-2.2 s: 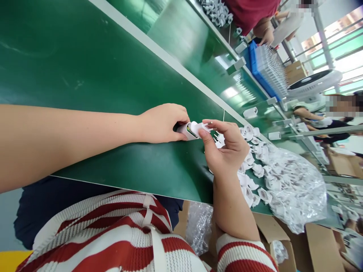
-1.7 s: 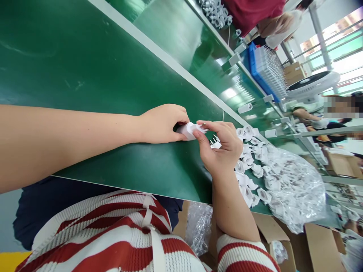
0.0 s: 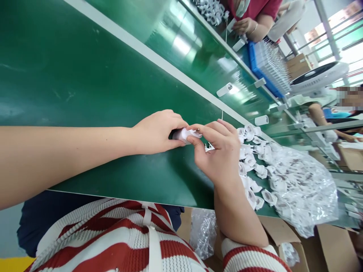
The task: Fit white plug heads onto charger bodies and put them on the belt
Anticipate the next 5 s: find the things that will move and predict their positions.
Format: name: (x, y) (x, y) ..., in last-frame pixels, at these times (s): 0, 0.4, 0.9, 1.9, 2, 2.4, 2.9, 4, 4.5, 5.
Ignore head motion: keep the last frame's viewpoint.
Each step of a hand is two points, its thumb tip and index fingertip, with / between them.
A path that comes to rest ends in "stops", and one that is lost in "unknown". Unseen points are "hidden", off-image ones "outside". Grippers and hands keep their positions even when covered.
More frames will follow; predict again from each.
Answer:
white charger body: (180, 136) (191, 114) (175, 38) (176, 24) stops
white two-pin plug head: (189, 134) (230, 100) (215, 15) outside stops
white charger body: (225, 90) (225, 90) (225, 90) (209, 139) (208, 144) (209, 145) (208, 147) (218, 156) (219, 157) (259, 129)
white two-pin plug head: hidden hidden (283, 161) (331, 161) (307, 166) (262, 165) (241, 159) hidden hidden (272, 118)
left hand: (186, 144)/(183, 139) (187, 122)/(183, 105) (180, 54)/(172, 32) (198, 140)/(194, 130) (198, 144)/(193, 135) (198, 143)/(193, 135) (195, 142)/(190, 138) (199, 148)/(191, 139) (196, 149)/(190, 142) (203, 121)/(198, 111)
right hand: (192, 135)/(187, 132) (238, 123)/(237, 121) (204, 142)/(209, 142) (228, 123)/(219, 115) (222, 125)/(217, 115) (211, 128)/(207, 118) (206, 127)/(206, 116) (205, 137)/(198, 132) (206, 141)/(195, 138) (219, 131)/(229, 110)

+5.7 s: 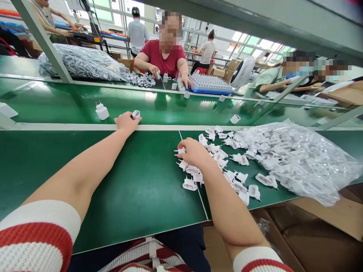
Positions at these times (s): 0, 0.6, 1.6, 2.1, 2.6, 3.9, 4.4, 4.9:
white charger body: (136, 115) (143, 171) (133, 172) (131, 174) (130, 174) (135, 110) (127, 112) (127, 112)
white two-pin plug head: (181, 151) (136, 166) (123, 168) (123, 172) (128, 172) (134, 104) (125, 105) (125, 105)
white charger body: (235, 119) (235, 119) (235, 119) (235, 119) (235, 119) (235, 119) (235, 119) (180, 121)
white two-pin plug head: (190, 185) (190, 185) (190, 185) (190, 185) (190, 185) (190, 185) (190, 185) (212, 177)
left hand: (142, 117)/(135, 116) (153, 175)/(150, 164) (151, 173)/(151, 167) (150, 173)/(148, 170) (151, 173)/(149, 169) (135, 114)/(129, 110) (166, 120)/(160, 111) (178, 123)/(176, 124)
right hand: (180, 153)/(178, 148) (158, 149)/(154, 147) (143, 163)/(148, 154) (149, 163)/(144, 161) (151, 164)/(145, 166) (214, 175)/(232, 159) (190, 189)/(187, 180) (218, 181)/(217, 179)

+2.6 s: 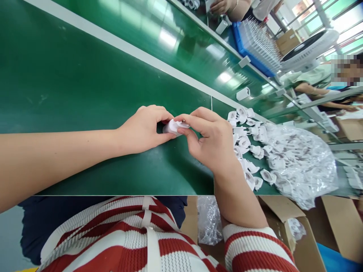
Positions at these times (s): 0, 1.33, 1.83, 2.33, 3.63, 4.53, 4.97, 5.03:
white charger body: (171, 128) (207, 5) outside stops
white two-pin plug head: (178, 125) outside outside stops
white charger body: (243, 94) (243, 94) (243, 94) (237, 80) (176, 121) (173, 120) (179, 122) (178, 118)
white two-pin plug head: (208, 160) (208, 160) (211, 161) (252, 165) (181, 115) (179, 115) (185, 116) (182, 110)
left hand: (177, 135)/(173, 129) (171, 37)/(162, 25) (207, 71)/(204, 51) (219, 84)/(213, 84) (174, 128)/(168, 120) (175, 128)/(166, 120) (176, 128)/(171, 117) (176, 124)/(171, 115)
right hand: (185, 124)/(174, 124) (235, 159)/(256, 149) (211, 166)/(212, 156) (260, 171)/(251, 166) (173, 114)/(172, 110) (173, 116)/(172, 112) (176, 116)/(179, 99) (180, 115)/(183, 94)

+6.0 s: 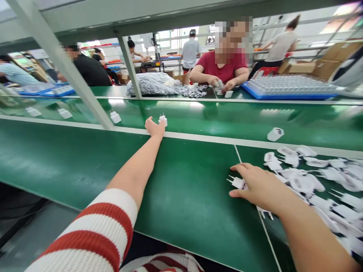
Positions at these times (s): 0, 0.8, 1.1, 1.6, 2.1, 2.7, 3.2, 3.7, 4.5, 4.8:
white charger body: (275, 134) (275, 134) (275, 134) (228, 150) (216, 179) (209, 177) (207, 177) (203, 177) stops
white two-pin plug head: (238, 182) (249, 169) (280, 164) (320, 168) (243, 172) (216, 170) (210, 171) (205, 176) (203, 174) (203, 173)
left hand: (161, 121)/(152, 117) (221, 138)/(220, 129) (259, 138)/(247, 128) (222, 152)/(220, 146) (214, 184)/(212, 173) (214, 183)/(213, 175) (214, 184)/(212, 177) (213, 184)/(211, 178) (213, 183)/(210, 180) (213, 182)/(213, 176)
right hand: (233, 189)/(232, 171) (221, 165)/(211, 165) (229, 158)/(223, 148) (250, 150)/(238, 150) (225, 162)/(223, 157) (216, 165)/(217, 159) (215, 170)/(215, 155) (215, 174)/(208, 173) stops

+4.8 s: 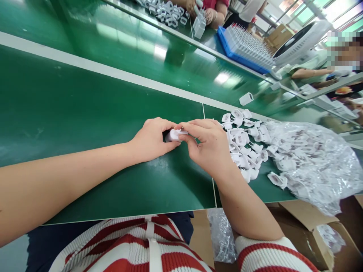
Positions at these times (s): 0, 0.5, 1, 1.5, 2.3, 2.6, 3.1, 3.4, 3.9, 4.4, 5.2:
white charger body: (172, 136) (192, 126) (201, 134) (191, 146) (182, 148) (188, 144) (193, 90) (133, 37) outside stops
white two-pin plug head: (179, 134) (191, 126) (199, 143) (195, 152) (194, 148) (196, 139) (224, 67) (142, 17) outside stops
white charger body: (246, 99) (246, 99) (246, 99) (246, 99) (246, 99) (246, 99) (246, 99) (246, 99) (216, 65) (196, 120) (177, 136)
white two-pin plug head: hidden hidden hidden hidden hidden hidden hidden hidden (205, 114) (198, 116) (182, 131)
left hand: (182, 142)/(181, 135) (178, 132)/(184, 121) (174, 150)/(197, 125) (159, 134)/(193, 133) (163, 127)/(189, 139) (169, 130)/(185, 138) (169, 98)/(159, 92) (129, 56)/(119, 50) (197, 80)/(187, 67) (186, 126)/(179, 116) (182, 144)/(175, 135)
right hand: (186, 132)/(176, 133) (179, 132)/(181, 121) (193, 139)/(196, 129) (192, 147)/(197, 138) (185, 154)/(192, 137) (186, 150)/(196, 133) (206, 121)/(212, 109) (211, 132)/(207, 125) (195, 119)/(199, 105) (199, 118)/(204, 98) (185, 129)/(179, 125)

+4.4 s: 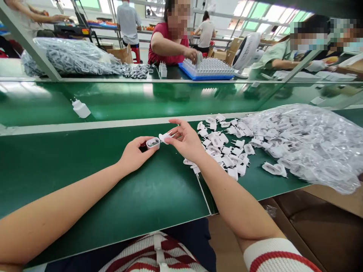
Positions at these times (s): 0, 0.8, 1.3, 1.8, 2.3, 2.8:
white charger body: (153, 144) (152, 157) (150, 158) (152, 155) (90, 111) (67, 111)
white two-pin plug head: (165, 138) (154, 152) (153, 153) (154, 151) (87, 107) (61, 105)
left hand: (160, 147)/(156, 140) (160, 162)/(156, 157) (159, 161)/(156, 157) (158, 159)/(158, 152) (98, 112)/(89, 111) (82, 111)/(42, 110)
right hand: (165, 139)/(166, 123) (156, 150)/(152, 149) (156, 151)/(150, 153) (154, 151)/(147, 139) (151, 155)/(154, 133) (153, 154)/(155, 136)

